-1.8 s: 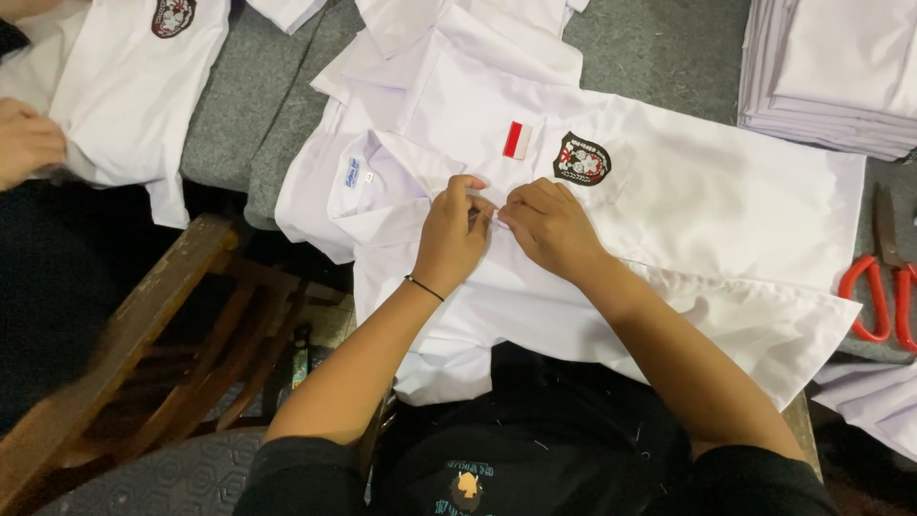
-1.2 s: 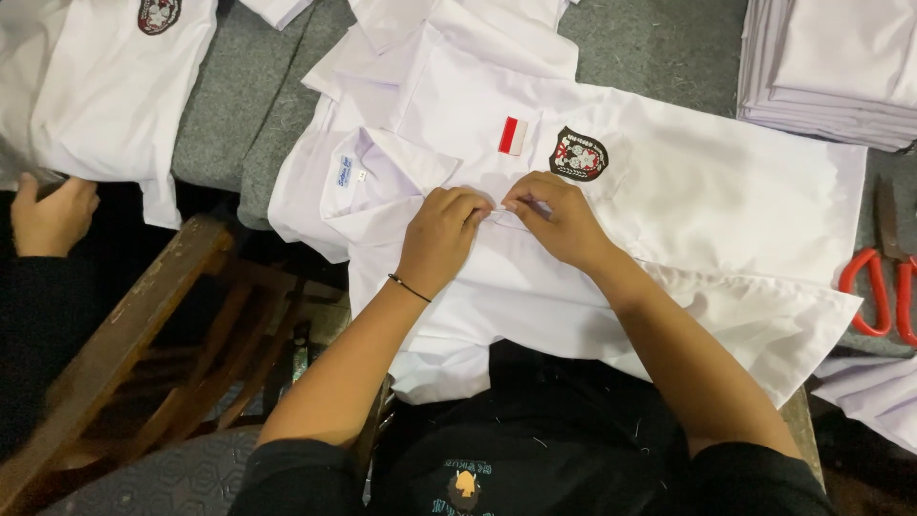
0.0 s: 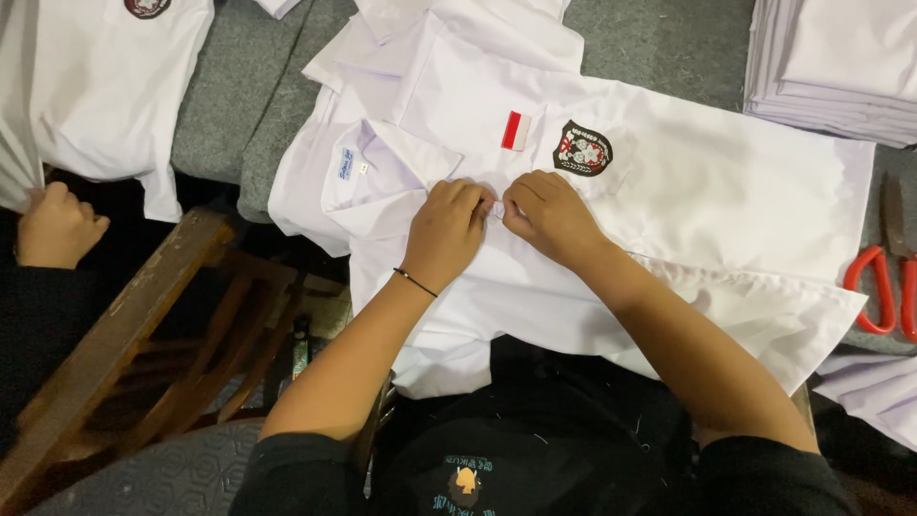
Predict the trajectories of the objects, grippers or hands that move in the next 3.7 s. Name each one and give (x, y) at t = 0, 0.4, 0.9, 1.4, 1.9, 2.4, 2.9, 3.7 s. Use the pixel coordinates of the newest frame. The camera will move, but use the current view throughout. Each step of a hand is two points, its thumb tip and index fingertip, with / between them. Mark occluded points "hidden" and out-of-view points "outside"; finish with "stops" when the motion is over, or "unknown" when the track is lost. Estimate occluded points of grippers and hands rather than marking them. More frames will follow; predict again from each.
red-handled scissors: (896, 255) (896, 255) (896, 255) (896, 255) (896, 255) (899, 255) (844, 257) (652, 261)
left hand: (490, 204)/(486, 209) (490, 205)/(488, 207) (491, 204)/(485, 205) (500, 217)/(500, 205) (492, 199)/(499, 208) (499, 201)/(502, 201) (504, 203)/(500, 203) (508, 204)/(504, 208)
right hand: (510, 201)/(514, 202) (501, 208)/(503, 200) (502, 202)/(505, 205) (582, 208)/(582, 205) (860, 250)/(884, 237) (868, 262)/(896, 263) unknown

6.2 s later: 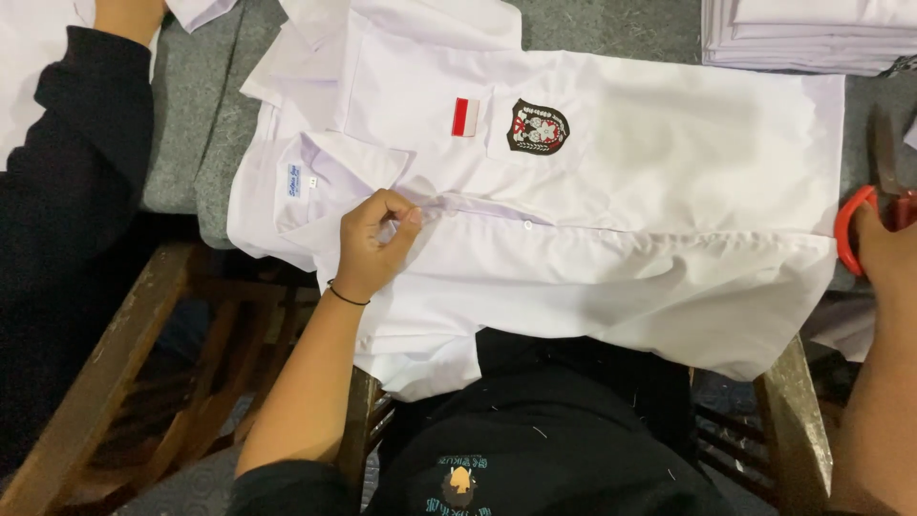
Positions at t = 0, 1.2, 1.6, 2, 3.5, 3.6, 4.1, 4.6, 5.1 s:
red-handled scissors: (890, 193) hidden (869, 202) stops
left hand: (416, 212)/(407, 225) (425, 220)/(429, 213) (416, 244)/(423, 233) (447, 300)/(425, 302) (445, 212)/(446, 208) (443, 213)/(447, 209) (445, 209)/(448, 207) (449, 210)/(447, 206) (443, 204)/(445, 216)

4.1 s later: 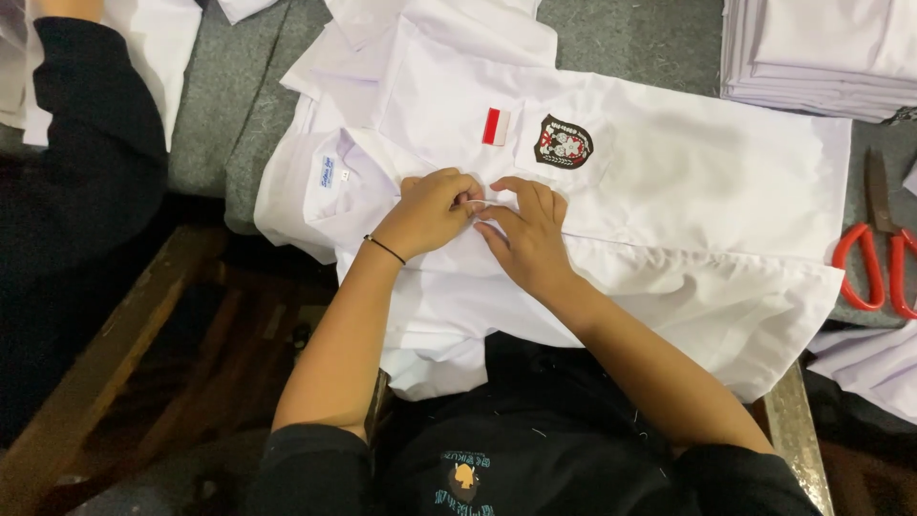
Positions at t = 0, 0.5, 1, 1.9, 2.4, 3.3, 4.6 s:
left hand: (475, 209)/(478, 208) (479, 211)/(477, 207) (473, 204)/(473, 217) (478, 223)/(476, 208) (483, 216)/(480, 207) (474, 202)/(478, 208) (475, 205)/(481, 188)
right hand: (480, 224)/(488, 221) (479, 226)/(487, 224) (483, 223)/(491, 224) (489, 216)/(494, 215) (491, 214)/(494, 205) (493, 209)/(490, 212) (489, 207)/(489, 206)

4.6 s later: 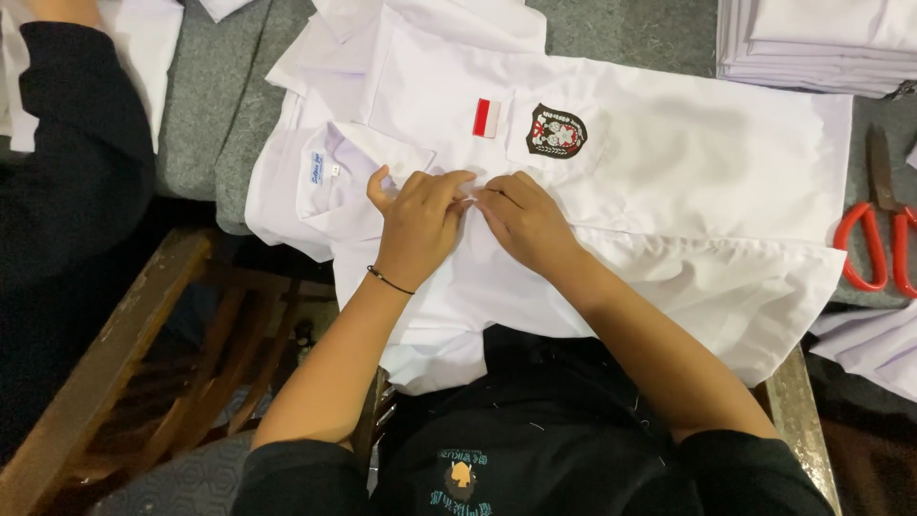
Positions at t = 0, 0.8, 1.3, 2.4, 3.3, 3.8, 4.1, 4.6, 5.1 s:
left hand: (465, 197)/(470, 180) (467, 203)/(471, 181) (464, 202)/(463, 200) (536, 222)/(543, 210) (542, 211)/(540, 209) stops
right hand: (479, 199)/(479, 198) (476, 196)/(474, 198) (483, 199)/(479, 202) (579, 216)/(577, 218) (547, 227)/(555, 222) stops

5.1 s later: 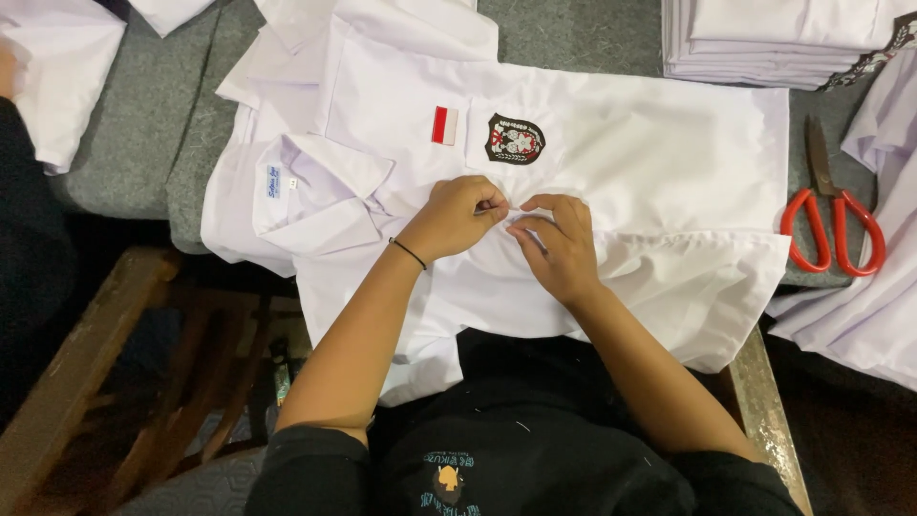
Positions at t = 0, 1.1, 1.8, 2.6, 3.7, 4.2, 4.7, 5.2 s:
left hand: (502, 212)/(506, 215) (513, 232)/(508, 216) (507, 229)/(506, 218) (503, 221)/(511, 216) (501, 207)/(506, 218) (504, 213)/(509, 219) (509, 226)/(510, 208) (507, 221)/(504, 215)
right hand: (510, 225)/(518, 227) (516, 226)/(515, 222) (514, 226)/(516, 220) (514, 221)/(519, 227) (525, 220)/(521, 223) (524, 219)/(522, 222) (526, 216)/(524, 217) (524, 211)/(518, 211)

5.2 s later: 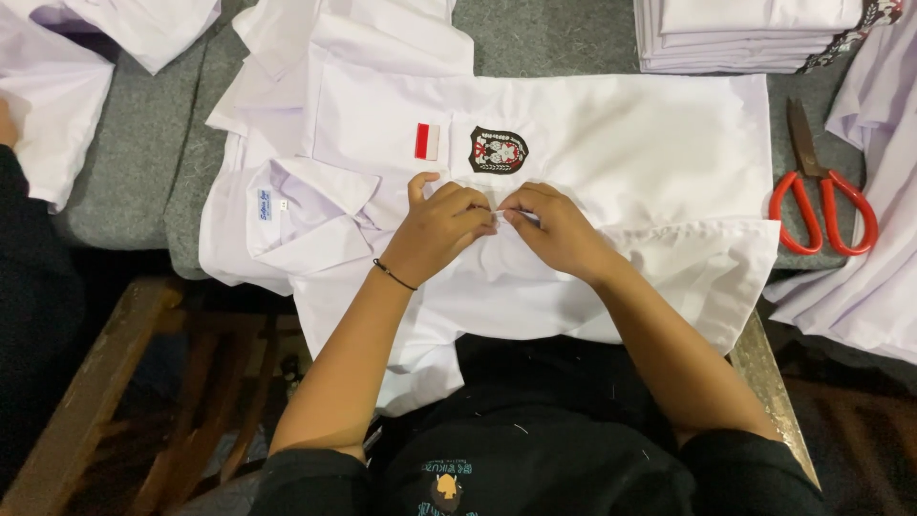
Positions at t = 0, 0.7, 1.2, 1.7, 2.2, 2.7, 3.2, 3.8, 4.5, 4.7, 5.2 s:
right hand: (506, 216)/(501, 216) (499, 220)/(505, 223) (502, 218)/(504, 221) (503, 216)/(508, 225) (504, 213)/(506, 220) (501, 212)/(503, 220) (502, 218)/(501, 222) (503, 234)/(499, 221) (506, 230)/(503, 219) (507, 230)/(502, 219) (508, 217)/(504, 218)

